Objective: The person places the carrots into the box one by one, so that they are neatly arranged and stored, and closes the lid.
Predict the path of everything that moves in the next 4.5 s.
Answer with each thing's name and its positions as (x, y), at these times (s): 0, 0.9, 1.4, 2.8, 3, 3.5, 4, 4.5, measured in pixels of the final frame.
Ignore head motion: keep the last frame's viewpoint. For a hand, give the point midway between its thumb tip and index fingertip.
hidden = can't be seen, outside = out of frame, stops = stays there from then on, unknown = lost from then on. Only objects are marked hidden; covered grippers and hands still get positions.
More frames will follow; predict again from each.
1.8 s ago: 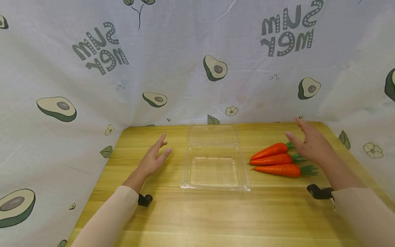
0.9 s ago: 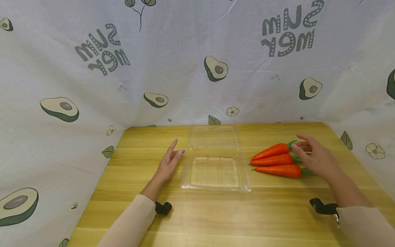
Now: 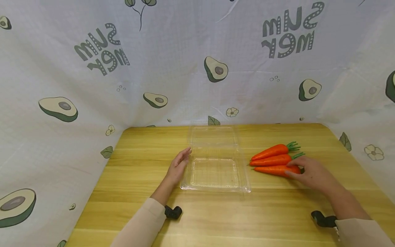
orange carrot with green top: (283, 171) (283, 170) (279, 169) (256, 161) (249, 163) (237, 167) (227, 174) (220, 178)
right hand: (295, 173) (296, 173) (293, 173) (271, 163) (263, 165) (251, 169) (240, 174) (232, 178)

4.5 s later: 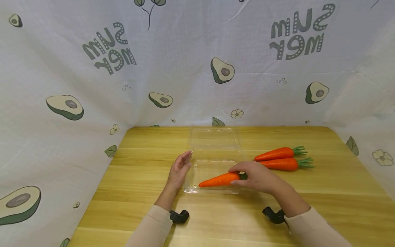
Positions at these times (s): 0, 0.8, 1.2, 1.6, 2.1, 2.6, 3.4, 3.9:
right hand: (237, 181) (231, 182) (230, 183) (233, 183) (245, 172) (268, 163) (295, 160) (298, 167)

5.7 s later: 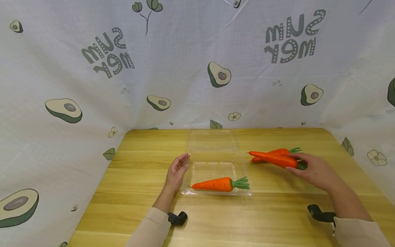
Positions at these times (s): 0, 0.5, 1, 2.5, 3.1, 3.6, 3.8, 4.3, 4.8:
orange carrot with green top: (280, 160) (267, 159) (253, 159) (219, 171) stops
right hand: (295, 163) (282, 162) (268, 162) (233, 172) (229, 173) (227, 173) (228, 173) (232, 167) (232, 169)

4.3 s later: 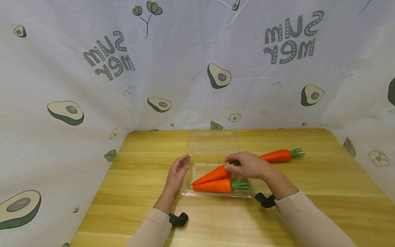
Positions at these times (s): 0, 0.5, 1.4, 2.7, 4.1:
orange carrot with green top: (278, 156) (278, 156) (278, 156) (276, 158) (252, 147)
right hand: (232, 168) (232, 170) (253, 152) (290, 158) (268, 150)

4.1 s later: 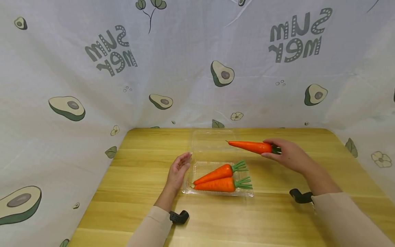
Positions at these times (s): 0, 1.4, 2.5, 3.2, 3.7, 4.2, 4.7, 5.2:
orange carrot with green top: (257, 147) (221, 158) (216, 163) stops
left hand: (196, 159) (196, 159) (196, 159) (195, 159) (191, 148) (197, 146) stops
right hand: (271, 150) (234, 157) (229, 161) (238, 149) (252, 141) (249, 147) stops

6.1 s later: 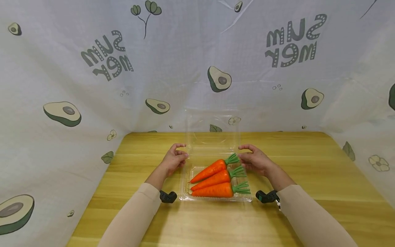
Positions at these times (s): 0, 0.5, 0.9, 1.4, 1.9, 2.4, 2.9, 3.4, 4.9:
orange carrot with green top: (219, 190) (219, 190) (219, 190) (219, 190) (219, 190) (219, 190) (219, 190) (219, 190) (215, 167)
orange carrot with green top: (218, 178) (218, 178) (218, 178) (218, 178) (218, 178) (218, 178) (218, 178) (218, 178) (214, 157)
orange carrot with green top: (214, 167) (214, 167) (214, 167) (214, 167) (214, 167) (214, 167) (214, 167) (214, 167) (212, 150)
clear plastic clamshell box: (214, 176) (214, 175) (214, 175) (215, 175) (215, 176) (215, 176) (215, 177) (215, 177) (213, 156)
left hand: (194, 151) (194, 153) (194, 155) (193, 157) (191, 157) (191, 160) (191, 159) (187, 170) (191, 165)
right hand: (246, 153) (246, 153) (246, 154) (246, 154) (249, 156) (248, 157) (255, 171) (256, 176) (252, 162)

